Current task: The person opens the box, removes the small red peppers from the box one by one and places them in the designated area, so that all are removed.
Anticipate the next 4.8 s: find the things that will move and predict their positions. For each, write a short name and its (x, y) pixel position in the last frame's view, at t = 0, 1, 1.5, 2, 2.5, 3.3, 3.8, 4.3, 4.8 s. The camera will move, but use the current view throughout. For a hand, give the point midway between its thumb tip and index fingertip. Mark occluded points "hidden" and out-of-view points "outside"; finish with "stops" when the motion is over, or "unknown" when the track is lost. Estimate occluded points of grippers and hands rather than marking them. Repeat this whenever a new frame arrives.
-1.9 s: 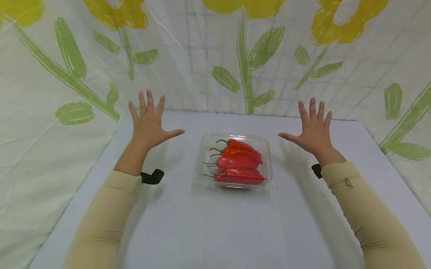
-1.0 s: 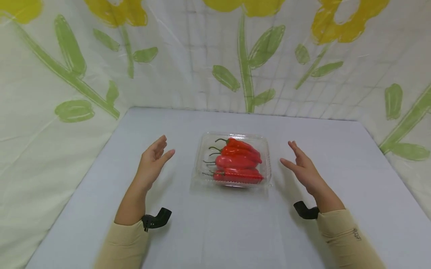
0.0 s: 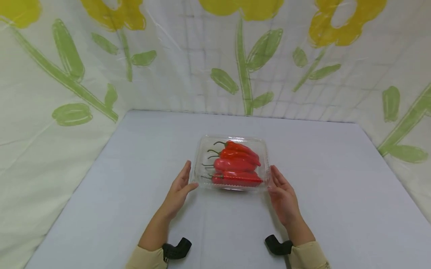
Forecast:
right hand: (269, 176) (270, 178) (267, 179) (265, 179) (264, 178) (262, 178) (265, 178) (265, 176) (269, 167)

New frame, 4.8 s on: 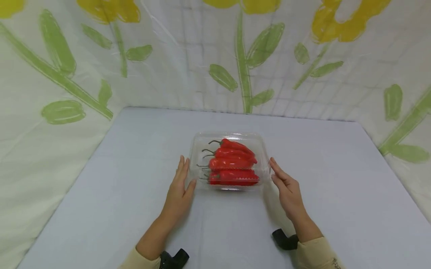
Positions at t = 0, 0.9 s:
left hand: (190, 168) (192, 132)
right hand: (269, 167) (265, 131)

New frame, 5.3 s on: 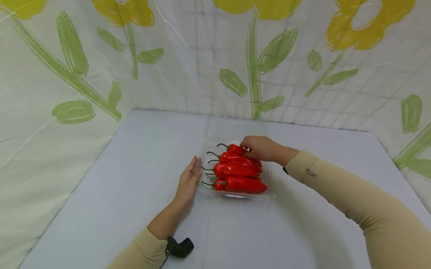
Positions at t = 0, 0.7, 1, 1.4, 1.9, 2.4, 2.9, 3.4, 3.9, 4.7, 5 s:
small red pepper: (244, 152) (245, 153) (245, 149) (244, 147) (245, 147) (254, 140) (273, 135) (283, 136) (288, 137) (279, 139) (278, 139)
right hand: (241, 155) (246, 159) (246, 154) (244, 150) (246, 148) (256, 140) (275, 133) (285, 133) (290, 136) (283, 137) (283, 137)

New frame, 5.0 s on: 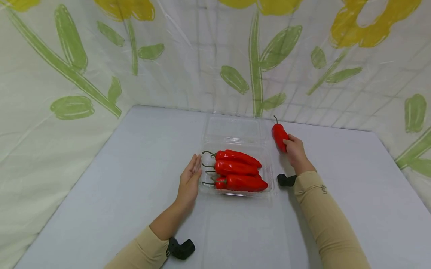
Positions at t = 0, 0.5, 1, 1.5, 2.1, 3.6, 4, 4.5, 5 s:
right hand: (284, 136) (286, 137) (286, 131) (273, 130) (248, 141) (228, 154) (227, 155) (226, 157) (225, 159)

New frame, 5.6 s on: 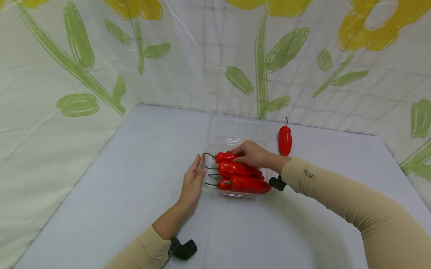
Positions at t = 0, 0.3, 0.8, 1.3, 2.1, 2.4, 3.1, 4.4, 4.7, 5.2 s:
small red pepper: (238, 158) (238, 156) (240, 154) (249, 146) (280, 139) (289, 138) (303, 135) (308, 136) (307, 138) (306, 141)
right hand: (228, 160) (229, 157) (231, 152) (247, 143) (279, 134) (288, 132) (303, 130) (308, 132) (307, 135) (306, 138)

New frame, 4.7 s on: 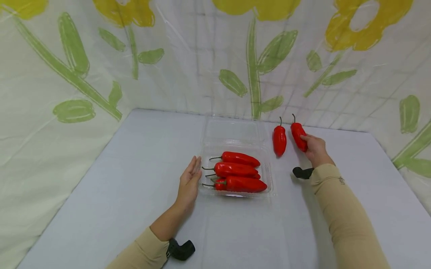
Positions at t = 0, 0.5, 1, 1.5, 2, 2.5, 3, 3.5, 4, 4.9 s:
right hand: (300, 134) (300, 137) (303, 138) (304, 135) (305, 130) (296, 122) (284, 120) (262, 125) (239, 140) (220, 163)

